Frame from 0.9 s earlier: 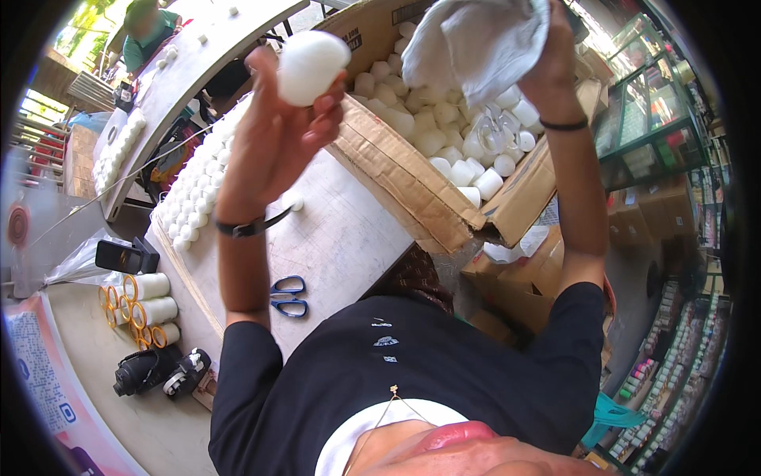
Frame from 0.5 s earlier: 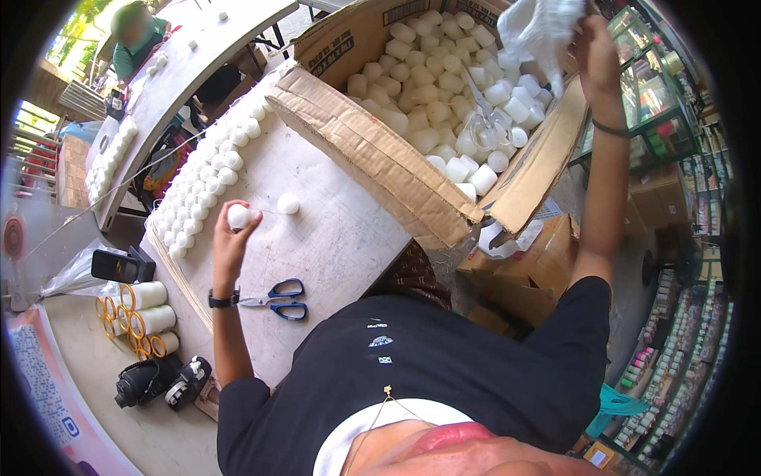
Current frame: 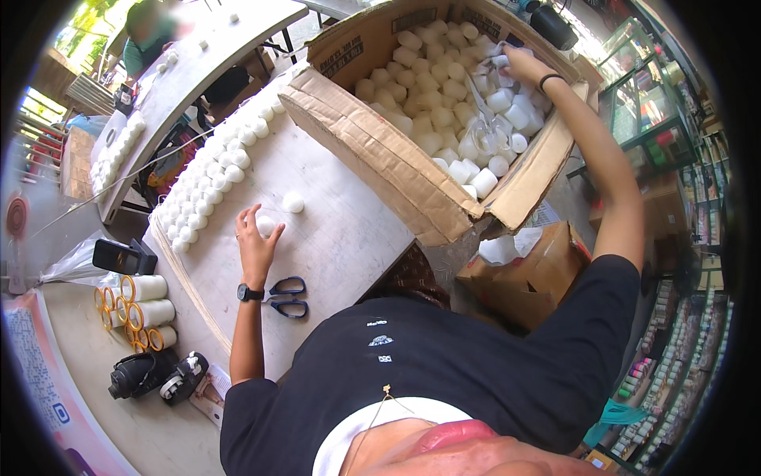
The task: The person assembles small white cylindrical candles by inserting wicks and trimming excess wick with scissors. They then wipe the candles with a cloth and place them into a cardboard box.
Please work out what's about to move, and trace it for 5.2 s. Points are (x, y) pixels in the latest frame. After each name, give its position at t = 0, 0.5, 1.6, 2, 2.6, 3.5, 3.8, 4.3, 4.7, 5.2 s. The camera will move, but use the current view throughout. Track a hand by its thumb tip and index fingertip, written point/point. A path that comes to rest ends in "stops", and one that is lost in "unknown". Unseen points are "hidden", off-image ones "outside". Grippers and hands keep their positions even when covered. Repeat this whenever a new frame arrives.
white wiping cloth: (495, 69) (418, 59) (420, 43) (391, 65) (404, 50) (415, 62) (421, 83) (427, 68) (459, 68) (489, 63)
small white cylindrical candle: hidden hidden hidden hidden hidden hidden (428, 27) (259, 113) (249, 233) (254, 236)
left hand: (279, 225)/(261, 207) (344, 49)/(339, 22) (395, 12)/(413, 3) (399, 38)/(410, 33) (404, 35)/(408, 21) (387, 30)/(387, 21) (417, 51)/(409, 14) (261, 131)/(245, 97) (254, 239)/(250, 220) (258, 242)/(251, 224)
right hand: (498, 70)/(501, 53) (404, 36)/(404, 21) outside (383, 18)/(406, 19) (420, 2)/(407, 10) (410, 9)/(409, 13) (423, 40)/(402, 39) (436, 24)/(407, 14) outside (544, 1)/(538, 1)

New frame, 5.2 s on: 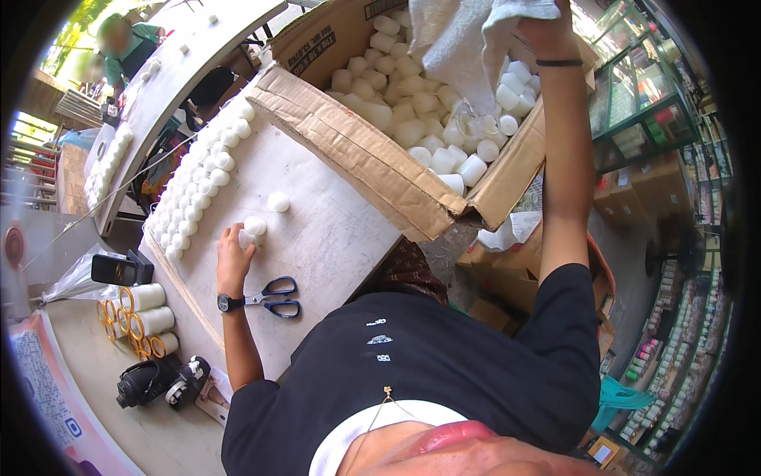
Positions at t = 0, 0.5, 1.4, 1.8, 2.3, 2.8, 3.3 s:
white wiping cloth: (468, 42) (487, 42) (399, 30) (412, 36) (430, 53) (388, 47) (395, 51)
small white cylindrical candle: hidden hidden hidden hidden (420, 12) (380, 2) (396, 4)
left hand: (248, 243)/(239, 226) (349, 80)/(344, 66) (411, 18)/outside (416, 20)/outside (443, 36)/(422, 7) outside/(393, 9) outside/(389, 10)
right hand: outside outside (395, 2)/outside (400, 12)/(414, 0) outside outside (381, 10)/(400, 5)

